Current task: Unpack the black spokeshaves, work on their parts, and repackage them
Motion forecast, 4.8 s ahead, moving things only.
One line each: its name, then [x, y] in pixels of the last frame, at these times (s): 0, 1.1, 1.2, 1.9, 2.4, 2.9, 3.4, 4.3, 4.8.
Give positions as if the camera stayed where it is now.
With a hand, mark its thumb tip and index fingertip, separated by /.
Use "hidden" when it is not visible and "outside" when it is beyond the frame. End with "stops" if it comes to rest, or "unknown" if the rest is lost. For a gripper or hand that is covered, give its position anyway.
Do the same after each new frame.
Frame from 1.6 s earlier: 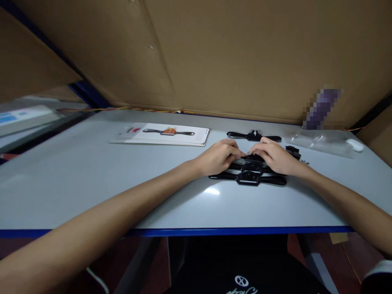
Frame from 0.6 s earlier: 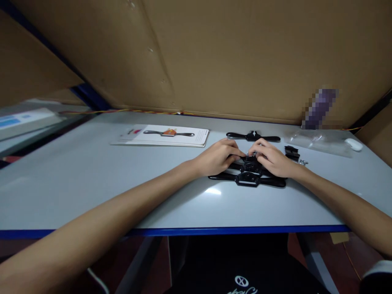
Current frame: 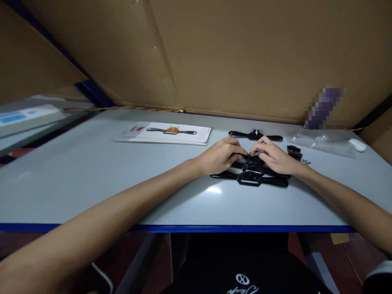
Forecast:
right hand: [259, 153]/[250, 157] [252, 158]/[263, 158] [252, 158]/[263, 158] [255, 156]/[262, 155] [256, 156]/[261, 157] [258, 156]/[260, 159] [259, 156]/[264, 158] [263, 153]/[255, 157] [265, 152]/[255, 157]

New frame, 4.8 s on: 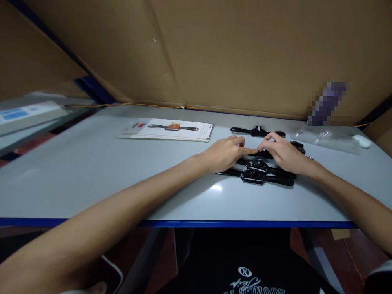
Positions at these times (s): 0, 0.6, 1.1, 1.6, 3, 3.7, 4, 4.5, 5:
left hand: [243, 152]/[255, 152] [242, 152]/[255, 152] [243, 153]/[255, 152] [242, 153]/[255, 152] [241, 152]/[255, 152] [237, 153]/[255, 158] [237, 153]/[256, 158] [249, 153]/[251, 156] [260, 156]/[257, 153]
right hand: [268, 149]/[258, 154] [262, 154]/[264, 151] [269, 145]/[266, 147] [273, 149]/[266, 152] [267, 149]/[263, 149] [264, 150]/[259, 152] [266, 155]/[259, 153] [266, 152]/[261, 151] [264, 148]/[263, 150]

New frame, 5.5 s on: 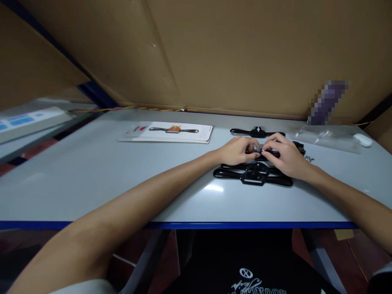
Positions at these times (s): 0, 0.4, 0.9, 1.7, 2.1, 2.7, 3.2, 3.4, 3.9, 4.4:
black blade cap: [273, 153] [274, 151] hidden hidden [277, 172] [287, 170] [277, 145] [274, 142] [267, 145] [267, 144]
small silver thumb screw: [274, 141] [280, 137] [306, 154] hidden hidden hidden hidden hidden hidden hidden
left hand: [259, 156]/[254, 155] [258, 155]/[254, 154] [259, 152]/[255, 153] [259, 151]/[256, 151] [259, 151]/[256, 151] [259, 147]/[256, 146] [259, 143]/[256, 142] [260, 143]/[257, 142] [261, 145]/[260, 144] [260, 148]/[262, 144]
right hand: [263, 152]/[263, 154] [281, 135]/[282, 141] [308, 149]/[314, 154] [281, 165]/[285, 171] [278, 173]/[281, 171] [285, 176]/[291, 169] [268, 148]/[278, 150] [268, 145]/[271, 147] [265, 149]/[261, 144] [267, 146]/[263, 141]

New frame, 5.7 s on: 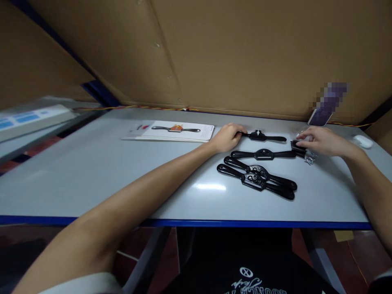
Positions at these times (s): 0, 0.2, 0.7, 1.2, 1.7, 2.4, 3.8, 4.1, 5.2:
black spokeshave body: [264, 154] [264, 154] [264, 154] [264, 155] [258, 161] stops
black spokeshave with blade and cap: [258, 136] [258, 136] [260, 140] [259, 143] [260, 143] [255, 151] [260, 150] stops
small silver thumb screw: [258, 132] [258, 132] [260, 138] [261, 141] [261, 140] [258, 148] [262, 147] stops
left hand: [240, 134]/[247, 134] [245, 135]/[247, 135] [247, 141]/[250, 141] [245, 141]/[251, 142] [245, 143]/[251, 143] [242, 152]/[247, 152] [257, 150]/[248, 151] [257, 149]/[252, 149] [256, 148]/[257, 146]
right hand: [296, 141]/[295, 141] [296, 129]/[297, 130] [276, 147]/[270, 147] [264, 166]/[259, 155] [258, 191]/[250, 161] [260, 185]/[259, 163] [260, 149]/[260, 149] [264, 148]/[256, 149] [265, 151]/[263, 151]

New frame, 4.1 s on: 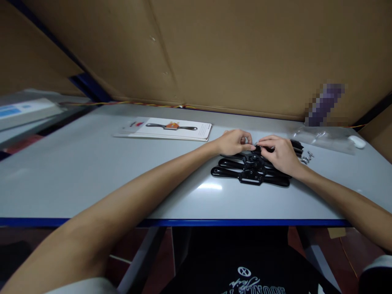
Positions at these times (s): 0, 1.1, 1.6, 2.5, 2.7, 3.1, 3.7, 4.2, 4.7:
right hand: [261, 147]/[254, 149] [262, 150]/[261, 150] [262, 152]/[254, 148] [263, 151]/[255, 146] [263, 152]/[255, 149] [263, 154]/[258, 154] [264, 150]/[261, 153] [264, 149]/[264, 150] [262, 143]/[262, 146]

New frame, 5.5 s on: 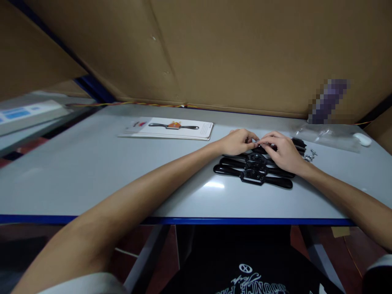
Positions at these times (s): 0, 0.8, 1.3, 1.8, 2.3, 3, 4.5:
small silver thumb screw: [260, 144] [262, 144] [261, 143] [262, 144] [261, 143] [260, 143] [309, 141]
right hand: [262, 144]/[254, 147] [262, 148]/[263, 144] [268, 144]/[260, 145] [262, 147]/[260, 144] [266, 148]/[262, 150] [262, 144]/[259, 146] [306, 143]/[310, 147]

